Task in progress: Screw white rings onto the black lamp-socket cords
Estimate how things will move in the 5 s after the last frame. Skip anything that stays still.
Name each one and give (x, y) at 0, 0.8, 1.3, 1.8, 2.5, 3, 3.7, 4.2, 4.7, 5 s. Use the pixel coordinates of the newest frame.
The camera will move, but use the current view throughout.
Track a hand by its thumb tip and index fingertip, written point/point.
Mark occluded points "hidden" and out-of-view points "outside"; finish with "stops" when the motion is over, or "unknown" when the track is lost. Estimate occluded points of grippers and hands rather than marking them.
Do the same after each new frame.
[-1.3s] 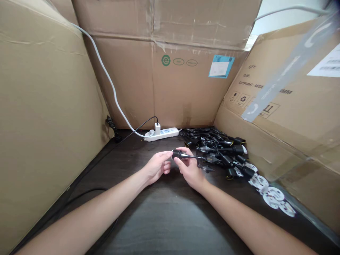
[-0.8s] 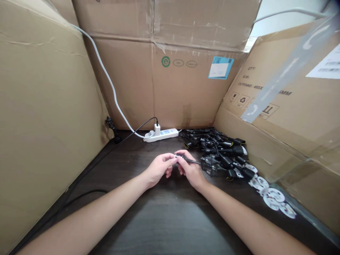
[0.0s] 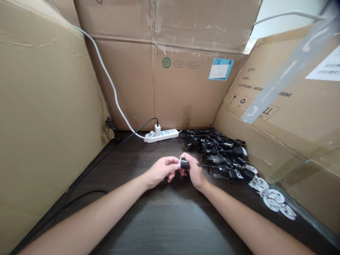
left hand: (182, 165)/(181, 167) (181, 168)/(183, 176) (181, 167)/(184, 178) (182, 168)/(185, 175) (180, 164)/(184, 175) (179, 165)/(182, 176) (179, 164)/(181, 173) (180, 164)/(183, 174) (178, 164)/(178, 163) (180, 165)/(180, 162)

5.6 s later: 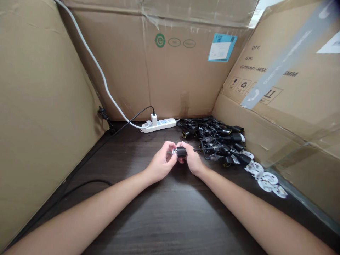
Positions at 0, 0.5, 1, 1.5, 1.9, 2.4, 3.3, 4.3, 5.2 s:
left hand: (178, 154)/(177, 151) (178, 156)/(176, 151) (178, 156)/(177, 153) (177, 157)/(176, 153) (178, 153)/(176, 152) (181, 154)/(179, 157) stops

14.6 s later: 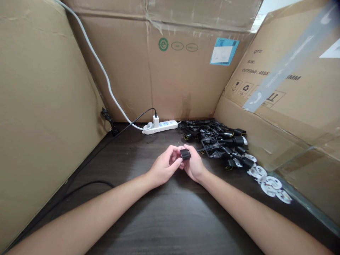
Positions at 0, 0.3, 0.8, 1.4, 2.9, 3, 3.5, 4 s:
black lamp socket with branched stem: (189, 154) (188, 153) (194, 150) (192, 151) (191, 152) (191, 152) (191, 153) (196, 153)
left hand: (182, 159)/(181, 156) (181, 158)/(180, 156) (186, 182)/(185, 182) (183, 180)/(183, 180) (183, 179)/(181, 179) (183, 179)/(181, 179) (184, 179)/(182, 179) (193, 185)/(191, 185)
right hand: (183, 145)/(181, 154) (182, 144)/(180, 154) (192, 141)/(188, 147) (189, 143)/(186, 149) (188, 143)/(185, 150) (188, 143)/(185, 150) (185, 143)/(184, 149) (181, 149)/(185, 150)

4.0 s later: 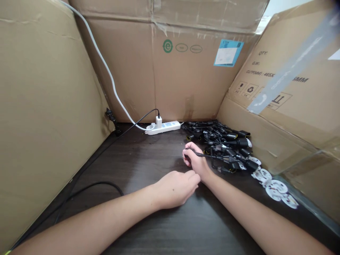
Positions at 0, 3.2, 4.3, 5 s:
black lamp socket with branched stem: (199, 154) (98, 127) stops
right hand: (184, 150)/(188, 151) (138, 149)/(142, 149) (198, 140)/(196, 133) (195, 136)/(196, 132)

